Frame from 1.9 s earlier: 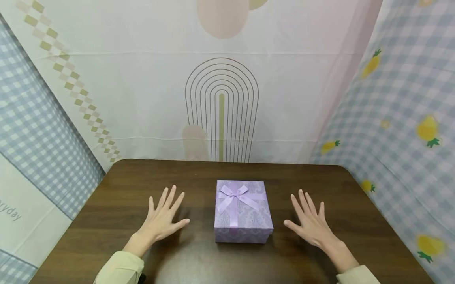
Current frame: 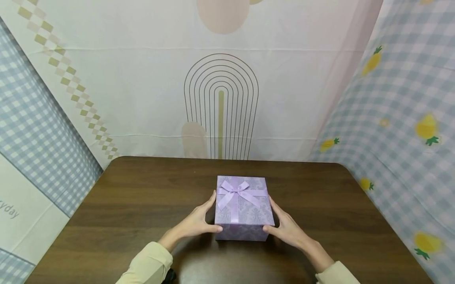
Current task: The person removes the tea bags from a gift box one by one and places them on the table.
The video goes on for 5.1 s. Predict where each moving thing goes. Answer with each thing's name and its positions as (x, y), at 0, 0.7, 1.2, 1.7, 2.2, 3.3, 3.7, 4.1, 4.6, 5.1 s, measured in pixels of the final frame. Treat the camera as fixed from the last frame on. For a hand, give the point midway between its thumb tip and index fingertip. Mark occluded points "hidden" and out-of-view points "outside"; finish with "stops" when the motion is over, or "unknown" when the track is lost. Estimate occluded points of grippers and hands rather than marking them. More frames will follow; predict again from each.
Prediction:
purple gift box lid with bow: (243, 201) (242, 193) (218, 189) (185, 192) (167, 200) (170, 215) stops
left hand: (221, 209) (219, 200) (196, 198) (163, 201) (144, 213) (151, 224) (169, 207) (204, 201) (226, 205) (225, 206)
right hand: (266, 210) (267, 201) (243, 197) (211, 200) (189, 209) (193, 226) (193, 212) (231, 193) (242, 198) (238, 202)

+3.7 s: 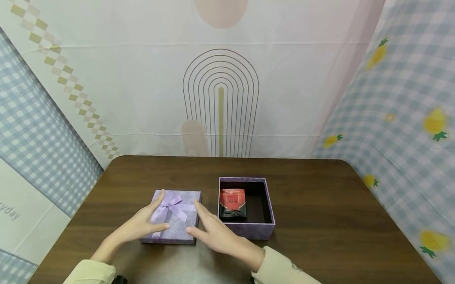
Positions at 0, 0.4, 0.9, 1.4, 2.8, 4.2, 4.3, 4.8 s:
red and black tea bag: (232, 203) (232, 203) (235, 203) (233, 202) (249, 190) (287, 191) (290, 191) (288, 202)
left hand: (169, 207) (205, 201) (227, 204) (226, 205) unknown
right hand: (194, 212) (232, 192) (244, 197) (240, 201) (256, 189) (295, 190) (299, 190) (294, 200)

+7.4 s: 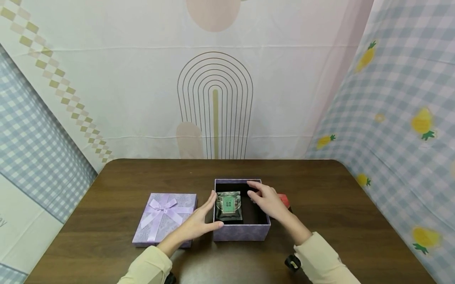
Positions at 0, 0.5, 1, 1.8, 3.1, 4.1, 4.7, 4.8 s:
green and black tea bag: (229, 205) (229, 205) (229, 206) (228, 206) (225, 204) (228, 192) (234, 185) (236, 185)
right hand: (249, 187) (243, 192) (241, 198) (238, 208) (231, 202) (235, 191) (242, 184) (244, 184)

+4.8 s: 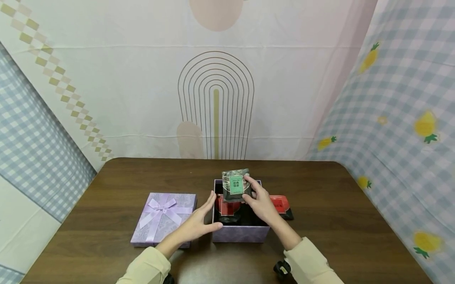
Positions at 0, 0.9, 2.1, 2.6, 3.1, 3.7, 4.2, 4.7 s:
green and black tea bag: (236, 185) (248, 188) (273, 190) (282, 193) (291, 196) (299, 199) (306, 202) (305, 205)
right hand: (244, 185) (257, 190) (281, 191) (290, 195) (299, 197) (308, 199) (316, 203) (316, 205)

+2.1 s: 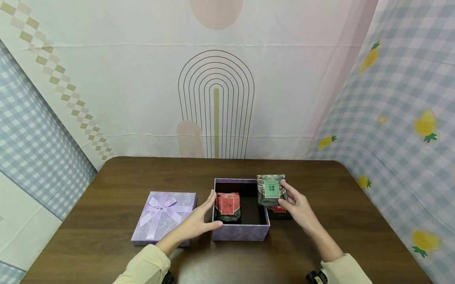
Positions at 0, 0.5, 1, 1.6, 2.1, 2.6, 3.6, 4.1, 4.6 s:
green and black tea bag: (272, 189) (281, 193) (290, 195) (298, 198) (305, 201) stops
right hand: (281, 190) (290, 194) (299, 196) (308, 198) (315, 202) (315, 204) (317, 207) (304, 196) (286, 190)

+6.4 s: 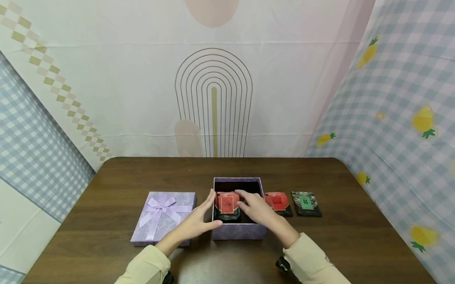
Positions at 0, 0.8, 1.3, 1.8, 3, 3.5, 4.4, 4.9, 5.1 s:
red and black tea bag: (227, 205) (227, 205) (226, 205) (225, 205) (224, 202) (225, 198) (236, 187) (240, 187) (242, 188)
right hand: (237, 196) (235, 208) (234, 209) (233, 206) (226, 207) (231, 200) (247, 192) (251, 193) (252, 194)

